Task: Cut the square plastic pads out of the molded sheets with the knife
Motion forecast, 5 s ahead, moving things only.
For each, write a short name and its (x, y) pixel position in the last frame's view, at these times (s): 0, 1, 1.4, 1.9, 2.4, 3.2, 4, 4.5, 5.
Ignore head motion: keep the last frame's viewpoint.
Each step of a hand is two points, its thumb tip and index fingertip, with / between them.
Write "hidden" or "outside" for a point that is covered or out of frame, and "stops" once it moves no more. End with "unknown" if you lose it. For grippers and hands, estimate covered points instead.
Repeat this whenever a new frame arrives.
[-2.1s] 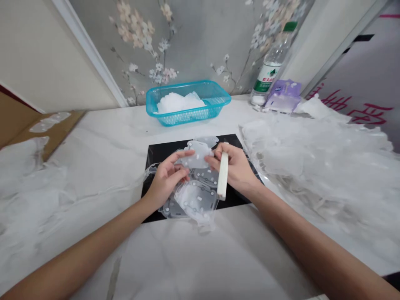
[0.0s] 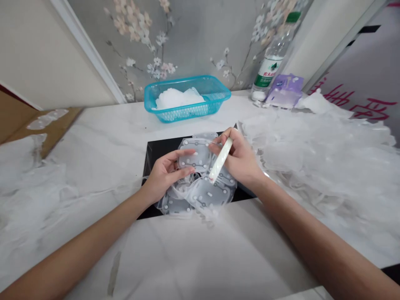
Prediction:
white-handled craft knife: (221, 160) (230, 156) (227, 157) (226, 159) (223, 165) (211, 194) (214, 186) (231, 161) (223, 171)
left hand: (195, 170)/(195, 153) (188, 166)/(192, 148) (190, 168)/(193, 147) (185, 166)/(190, 146) (187, 166)/(192, 146) (186, 166)/(192, 145) (182, 166)/(185, 143) (182, 166)/(186, 144) (185, 168)/(190, 146)
right hand: (210, 146)/(224, 146) (200, 162)/(206, 170) (197, 166)/(200, 172) (197, 167)/(198, 172) (195, 170)/(194, 174) (197, 178)/(194, 181) (206, 177)/(202, 182) (197, 165)/(197, 173) (194, 171)/(190, 177)

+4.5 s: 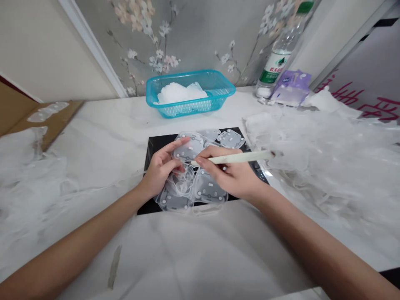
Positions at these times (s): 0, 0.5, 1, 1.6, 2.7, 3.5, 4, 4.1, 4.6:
white-handled craft knife: (234, 157) (225, 168) (202, 212) (208, 199) (210, 166) (220, 162) (272, 137) (277, 135) (282, 133)
square translucent plastic pad: (189, 148) (190, 148) (191, 151) (189, 150) (190, 152) (210, 153) (244, 132) (249, 130) (256, 129)
square translucent plastic pad: (215, 152) (215, 154) (215, 156) (214, 155) hidden hidden (216, 160) stops
left hand: (183, 162)/(188, 140) (186, 164)/(192, 141) (187, 164)/(193, 142) (181, 164)/(189, 140) (197, 163)/(189, 143) (187, 159)/(179, 150) (180, 163)/(175, 158) (179, 164)/(175, 159) (178, 166)/(174, 165)
right hand: (199, 161)/(199, 169) (195, 168)/(191, 173) (193, 178)/(186, 176) (197, 176)/(194, 177) (200, 164)/(195, 156) (212, 149)/(208, 147) (260, 122)/(255, 128) (267, 119)/(259, 125) (274, 118)/(267, 125)

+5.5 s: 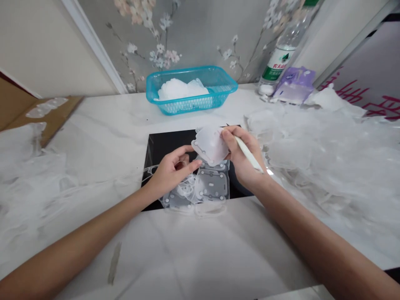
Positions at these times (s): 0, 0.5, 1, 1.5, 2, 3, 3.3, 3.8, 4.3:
white-handled craft knife: (246, 152) (241, 163) (265, 142) (236, 142) (249, 145) (270, 133) (266, 133) (243, 148) (236, 157)
translucent molded plastic sheet: (196, 183) (196, 186) (198, 185) (195, 175) (198, 173) (190, 177) stops
square translucent plastic pad: (211, 146) (213, 155) (239, 140) (231, 135) stops
square translucent plastic pad: hidden hidden hidden (208, 155) (213, 143) (192, 148) (197, 144) stops
square translucent plastic pad: (212, 185) (213, 186) (213, 185) (211, 185) (213, 177) (201, 178) (198, 177) stops
left hand: (200, 161)/(200, 155) (205, 168)/(199, 173) (203, 174)/(197, 179) (179, 145)/(180, 147) (198, 160)/(200, 140) (198, 163)/(200, 152) (198, 163)/(200, 148) stops
right hand: (223, 132)/(219, 141) (198, 153)/(204, 154) (241, 124)/(237, 131) (224, 137)/(226, 128) (221, 134)/(221, 128) (264, 110)/(243, 116) (230, 121)/(226, 122) (208, 158)/(204, 161) (206, 161)/(200, 167)

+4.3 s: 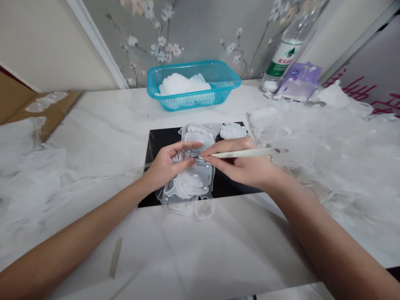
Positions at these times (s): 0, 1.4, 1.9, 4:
white-handled craft knife: (239, 153) hidden (241, 163) (235, 152)
translucent molded plastic sheet: (190, 172) (192, 174) (192, 174) (189, 182)
square translucent plastic pad: (199, 139) (203, 141) (203, 142) (229, 135)
left hand: (198, 160)/(201, 144) (197, 163)/(205, 148) (198, 163)/(205, 148) (193, 156)/(197, 155)

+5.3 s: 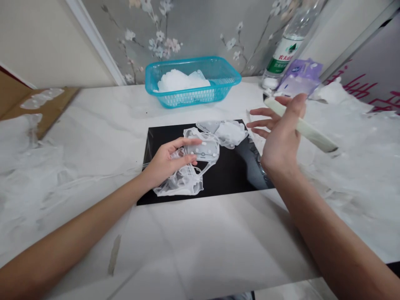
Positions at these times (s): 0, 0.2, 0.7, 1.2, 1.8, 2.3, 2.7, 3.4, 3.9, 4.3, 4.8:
white-handled craft knife: (299, 125) (270, 124) (248, 136) (231, 154) (221, 177) (231, 164) (284, 138) (215, 165) (216, 162) (217, 160) (219, 157)
square translucent plastic pad: (203, 149) (200, 146) (197, 144) (198, 148) (203, 149) (199, 146) (199, 149) (196, 148) stops
left hand: (200, 157)/(202, 144) (199, 155)/(199, 142) (195, 156)/(199, 139) (196, 159)/(202, 142) (195, 159)/(201, 143) (193, 157)/(197, 138) (196, 155)/(198, 137) stops
right hand: (293, 98)/(270, 101) (246, 108)/(238, 114) (207, 153)/(207, 156) (202, 161)/(204, 167) (210, 168)/(206, 177) (222, 164)/(225, 174) (222, 133)/(212, 132) (201, 159)/(200, 153) (207, 152)/(203, 150) (210, 149)/(205, 149) (213, 147)/(208, 146)

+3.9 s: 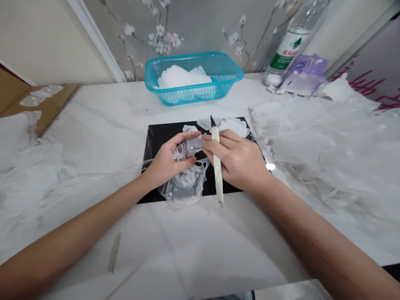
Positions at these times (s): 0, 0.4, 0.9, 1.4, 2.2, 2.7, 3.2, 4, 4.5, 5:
white-handled craft knife: (217, 161) (218, 159) (220, 155) (219, 159) (224, 151) (220, 155) (213, 163) (266, 135) (258, 132) (254, 146)
translucent molded plastic sheet: (186, 172) (186, 172) (185, 172) (186, 175) (185, 173) (185, 175) (187, 175) (185, 174) (187, 181) (187, 180)
square translucent plastic pad: (196, 145) (197, 144) (198, 145) (197, 143) (204, 145) (209, 148) (201, 148) (233, 130) (217, 150) (219, 157)
left hand: (199, 159)/(200, 134) (198, 158)/(201, 135) (195, 159)/(201, 136) (196, 149)/(192, 135) (203, 164)/(195, 146) (196, 166)/(193, 142) (197, 154)/(193, 141) (186, 160)/(191, 138) (202, 151)/(199, 152) (200, 151)/(192, 161)
right hand: (207, 150)/(204, 148) (211, 148)/(206, 147) (214, 145)/(209, 144) (208, 149)/(206, 150) (217, 141)/(212, 141) (213, 150)/(204, 139) (202, 155)/(202, 158) (249, 114)/(252, 124) (222, 129)/(227, 140) (209, 145)/(232, 145)

